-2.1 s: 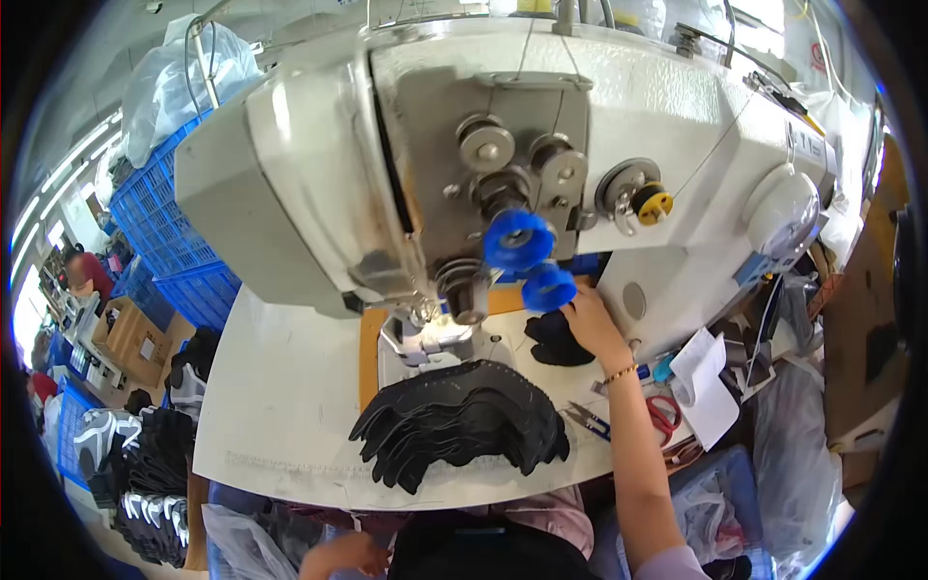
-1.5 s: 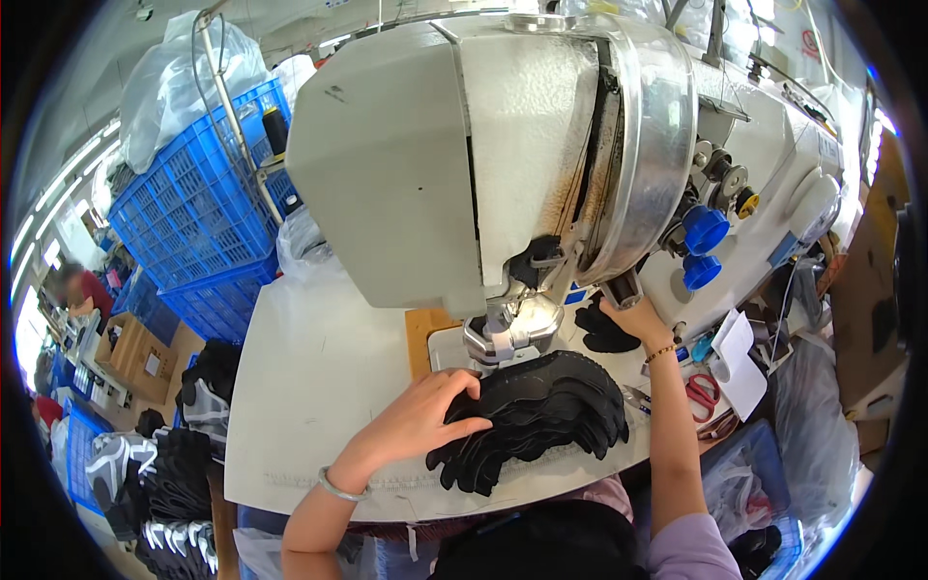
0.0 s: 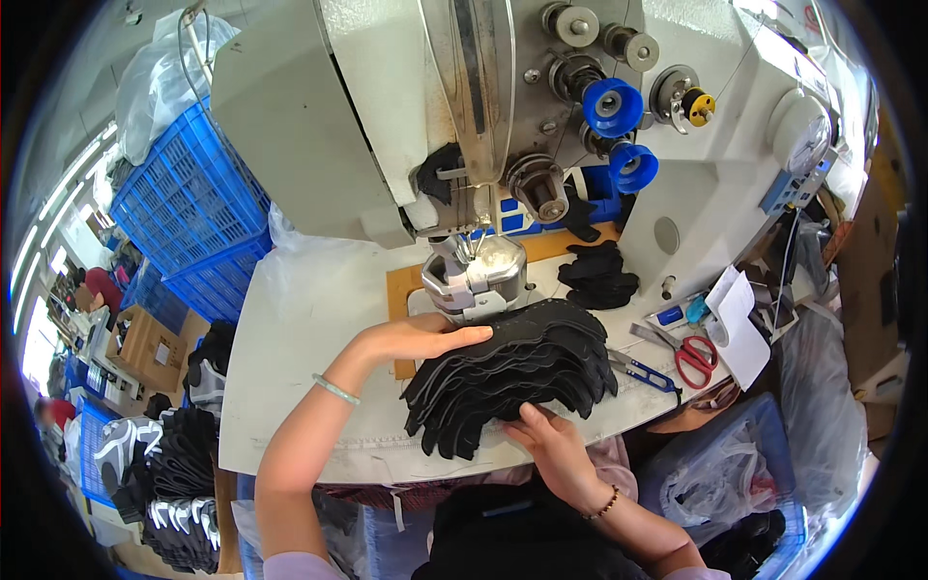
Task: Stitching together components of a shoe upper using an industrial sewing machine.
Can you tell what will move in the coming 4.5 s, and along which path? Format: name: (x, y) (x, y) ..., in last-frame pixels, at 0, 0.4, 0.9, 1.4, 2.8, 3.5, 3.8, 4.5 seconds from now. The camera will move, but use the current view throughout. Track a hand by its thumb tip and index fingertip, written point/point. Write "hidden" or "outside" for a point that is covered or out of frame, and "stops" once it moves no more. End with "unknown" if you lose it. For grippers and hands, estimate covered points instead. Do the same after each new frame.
stack of black shoe upper pieces: (508, 371) (497, 381) (463, 454) (497, 377) (487, 374) (504, 369) stops
curved black shoe upper piece: hidden hidden hidden (493, 386) (494, 366) (513, 344) (514, 342) (505, 338)
small dark gray shoe patch: hidden hidden hidden hidden hidden hidden (568, 274) (626, 376)
left hand: (485, 334)/(466, 329) (498, 361)/(502, 368) (430, 458)/(467, 446) (483, 391)/(499, 383) (437, 366)/(486, 416) (470, 367)/(474, 341) (451, 355)/(448, 329) (441, 358)/(435, 321)
right hand: (524, 409)/(509, 405) (524, 390)/(506, 397) (463, 443)/(472, 444) (501, 355)/(488, 349) (549, 421)/(556, 408) (590, 268)/(592, 251) (581, 280)/(579, 263) (639, 382)/(639, 375)

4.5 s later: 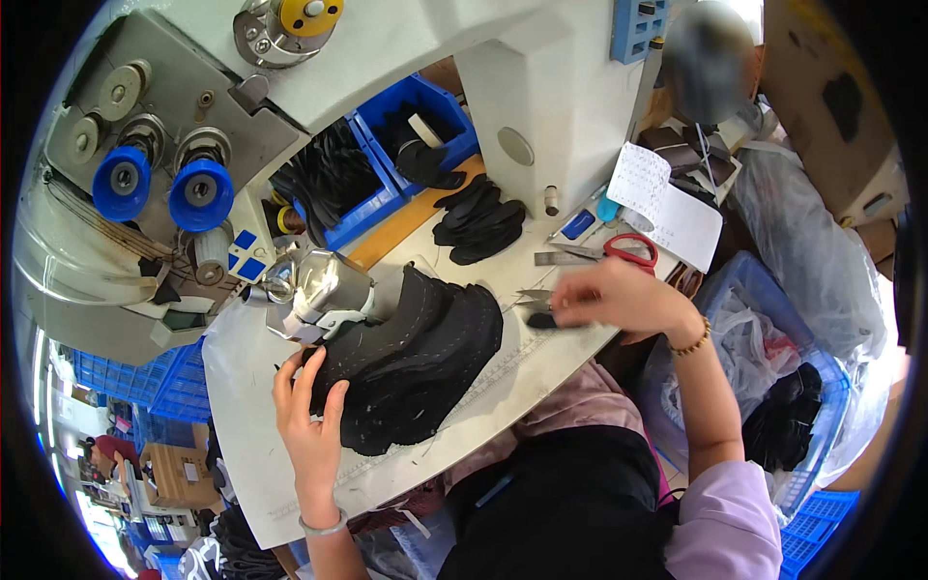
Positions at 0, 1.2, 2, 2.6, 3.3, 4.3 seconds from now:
stack of black shoe upper pieces: (413, 362) (345, 392) stops
curved black shoe upper piece: (394, 336) (342, 351) (340, 333) stops
small dark gray shoe patch: (545, 319) (339, 333) (329, 315) stops
left hand: (341, 385)/(319, 353) (337, 369)/(315, 334) (326, 351)/(289, 325) (321, 357)/(294, 322) (307, 345)/(296, 325) (316, 336)/(301, 325)
right hand: (561, 321)/(562, 311) (371, 367)/(352, 307) (396, 307)/(349, 312) (398, 310)/(354, 316) (400, 309)/(354, 316) (400, 312)/(342, 311)

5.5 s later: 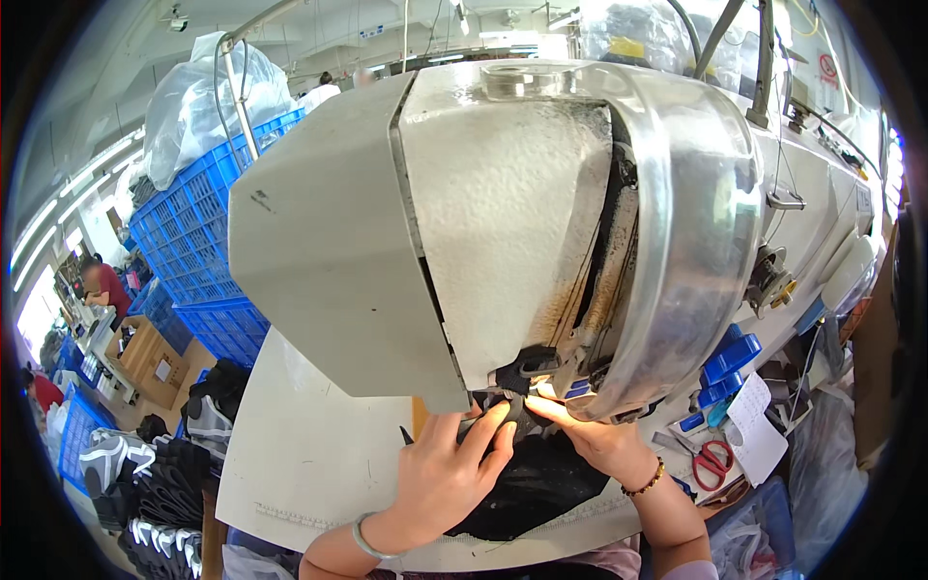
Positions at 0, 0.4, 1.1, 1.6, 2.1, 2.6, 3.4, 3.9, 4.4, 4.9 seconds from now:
small dark gray shoe patch: (513, 412) (515, 407) (511, 416) (513, 414) (515, 414) (514, 413) (514, 414) (493, 413) stops
left hand: (502, 429)/(497, 413) (501, 425)/(499, 409) (501, 429)/(498, 414) (494, 426)/(496, 410) (502, 428)/(498, 411) (493, 426)/(496, 408) (503, 429)/(501, 410) (458, 433)/(486, 399) (460, 442)/(484, 418) (457, 452)/(478, 424)
right hand: (561, 421)/(530, 407) (565, 421)/(531, 407) (559, 429)/(527, 413) (558, 426)/(528, 410) (565, 423)/(527, 409) (558, 427)/(529, 412) (569, 422)/(530, 410) (471, 498)/(468, 489) (464, 450)/(447, 481) (462, 455)/(440, 480)

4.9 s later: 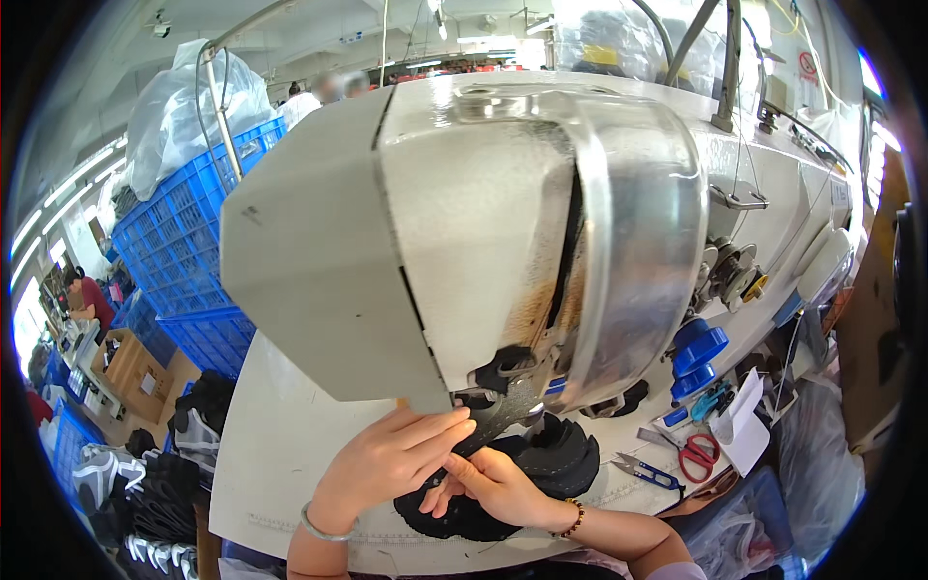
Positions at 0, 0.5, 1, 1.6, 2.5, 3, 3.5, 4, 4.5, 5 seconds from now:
small dark gray shoe patch: (480, 413) (483, 411) (481, 412) (480, 412) (497, 413) (491, 421) (494, 428) (495, 421) (491, 419) (496, 413)
left hand: (443, 455)/(463, 427) (452, 455)/(468, 425) (460, 461)/(470, 429) (453, 446)/(474, 420) (485, 452)/(491, 424) (465, 441)/(484, 417) (471, 448)/(489, 424) (472, 439)/(488, 414) (470, 439)/(479, 408) (471, 440)/(482, 427)
right hand: (449, 458)/(429, 484) (454, 457)/(434, 478) (463, 462)/(444, 476) (472, 446)/(453, 462) (500, 453)/(486, 463) (514, 465)/(495, 458) (518, 470)/(503, 462) (522, 461)/(503, 452) stops

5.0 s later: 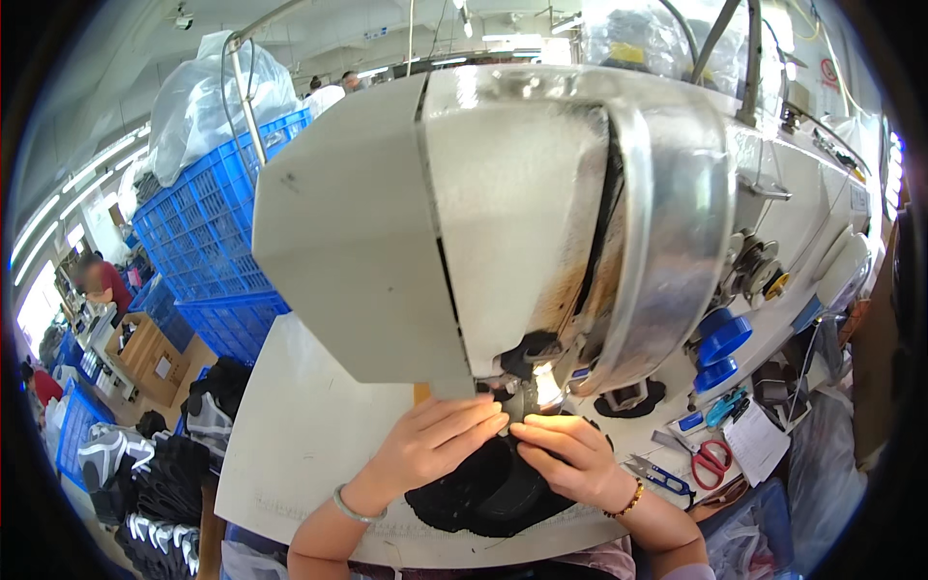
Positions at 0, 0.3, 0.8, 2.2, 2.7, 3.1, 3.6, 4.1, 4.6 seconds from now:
curved black shoe upper piece: (525, 409) (522, 416) (522, 413) (528, 406) (527, 405) (531, 400) (528, 397) (522, 389) (521, 390)
left hand: (486, 433)/(498, 420) (484, 434)/(494, 423) (481, 431)/(493, 410) (491, 427)/(501, 411) stops
right hand: (530, 457)/(524, 448) (527, 460)/(518, 456) (532, 453)/(520, 446) (552, 458)/(529, 436) (545, 450)/(537, 428) (542, 447)/(532, 421) (547, 440)/(540, 416) (552, 439)/(525, 405) (557, 431)/(522, 408)

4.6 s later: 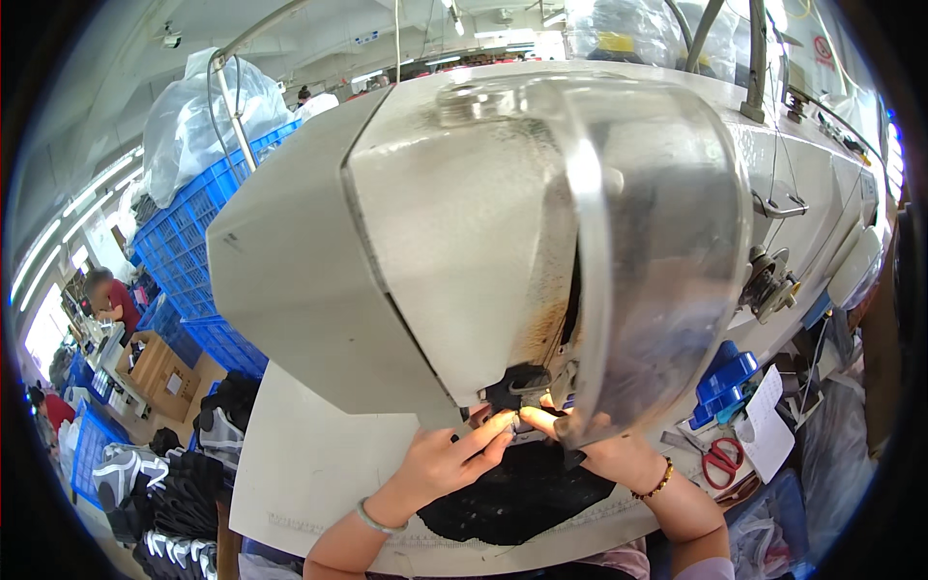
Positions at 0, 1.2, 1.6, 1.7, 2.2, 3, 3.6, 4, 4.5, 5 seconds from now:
curved black shoe upper piece: (525, 399) (518, 393) (522, 389) (517, 388) (520, 389) (398, 402) (333, 403) (343, 475) (379, 519) (385, 513)
small dark gray shoe patch: hidden hidden hidden hidden hidden hidden (320, 403) (329, 463) (369, 507) (377, 502)
left hand: (501, 436)/(507, 417) (511, 436)/(499, 408) (511, 434)/(495, 409) (511, 433)/(495, 407) (513, 436)/(499, 407) (388, 362)/(387, 344) (336, 415)/(333, 415) (328, 485)/(329, 488) (364, 531)/(356, 515) (369, 526)/(357, 511)
right hand: (565, 438)/(527, 417) (570, 432)/(542, 419) (579, 434)/(543, 415) (578, 435)/(545, 414) (580, 437)/(547, 418) (623, 351)/(627, 331) (631, 357)/(634, 342) (608, 464)/(598, 456) (387, 492)/(392, 482) (395, 491)/(396, 482)

